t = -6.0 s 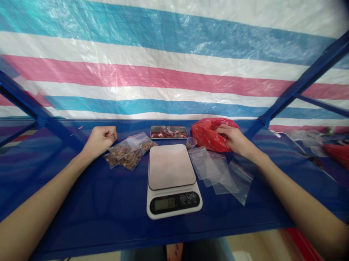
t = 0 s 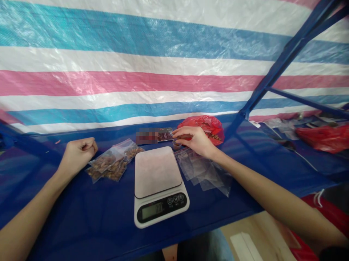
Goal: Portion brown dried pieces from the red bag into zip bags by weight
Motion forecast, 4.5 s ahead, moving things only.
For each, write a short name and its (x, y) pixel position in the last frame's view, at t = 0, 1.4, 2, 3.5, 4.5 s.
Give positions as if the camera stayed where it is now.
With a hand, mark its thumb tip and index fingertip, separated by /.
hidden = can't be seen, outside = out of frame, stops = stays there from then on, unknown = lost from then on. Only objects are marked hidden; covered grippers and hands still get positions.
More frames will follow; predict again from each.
right hand: (175, 141)/(172, 138) (202, 138)/(195, 138) (200, 137)/(193, 141) (173, 139)/(173, 135) (196, 137)/(189, 135)

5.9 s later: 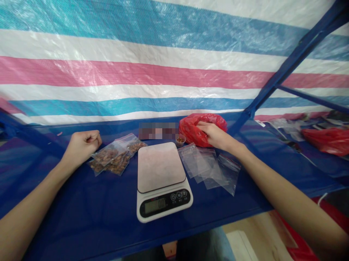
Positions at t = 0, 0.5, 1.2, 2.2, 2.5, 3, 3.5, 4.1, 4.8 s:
pinch of brown dried pieces: (200, 127) (200, 122) (179, 138) (180, 137) (180, 136) (180, 135) (180, 135) (178, 128) (178, 132)
right hand: (201, 135)/(191, 137) (200, 123)/(194, 123) (181, 138)/(173, 140) (180, 135)/(174, 138) (183, 133)/(174, 134) (183, 133)/(173, 123) (184, 135)/(175, 117) (178, 127)/(171, 126) (160, 137)/(162, 142)

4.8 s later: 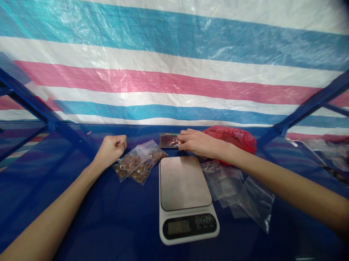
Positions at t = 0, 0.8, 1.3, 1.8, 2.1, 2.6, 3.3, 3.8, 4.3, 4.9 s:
pinch of brown dried pieces: (206, 148) (204, 151) (212, 145) (203, 153) (203, 155) (205, 157) (205, 162) stops
right hand: (181, 148)/(183, 154) (206, 152)/(202, 152) (215, 146)/(208, 146) (200, 148)/(197, 154) (199, 150)/(194, 152) (199, 150)/(199, 154) (234, 140)/(233, 143) (227, 149)/(213, 145) (231, 145)/(217, 141) (229, 149)/(223, 145)

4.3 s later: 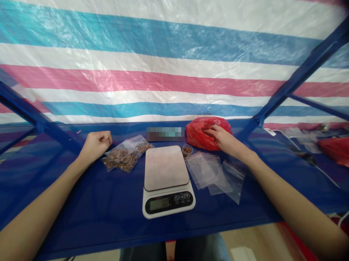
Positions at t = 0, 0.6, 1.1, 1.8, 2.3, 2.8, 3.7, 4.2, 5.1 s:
pinch of brown dried pieces: hidden (212, 134) (208, 134) (206, 130) (206, 130) (186, 147) (187, 145) (188, 149) (188, 149)
right hand: (212, 135)/(201, 133) (210, 138)/(205, 135) (209, 138)/(199, 135) (208, 131)/(204, 132) (204, 130)/(203, 131) (183, 148)/(183, 146) (191, 140)/(185, 139) (196, 173)/(197, 172) (194, 140)/(192, 143)

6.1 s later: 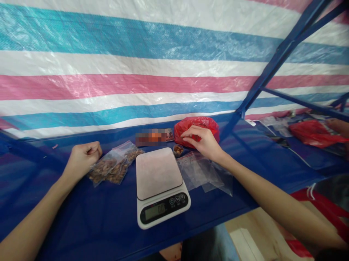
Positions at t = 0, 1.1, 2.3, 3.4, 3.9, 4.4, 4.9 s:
pinch of brown dried pieces: hidden hidden (203, 135) (195, 129) (196, 126) (177, 140) (174, 147)
right hand: (183, 138)/(180, 140) (180, 144)/(178, 144) (208, 138)/(200, 135) (195, 128)/(191, 131) (200, 127)/(191, 126) (179, 141)/(175, 142) (175, 147)/(170, 147)

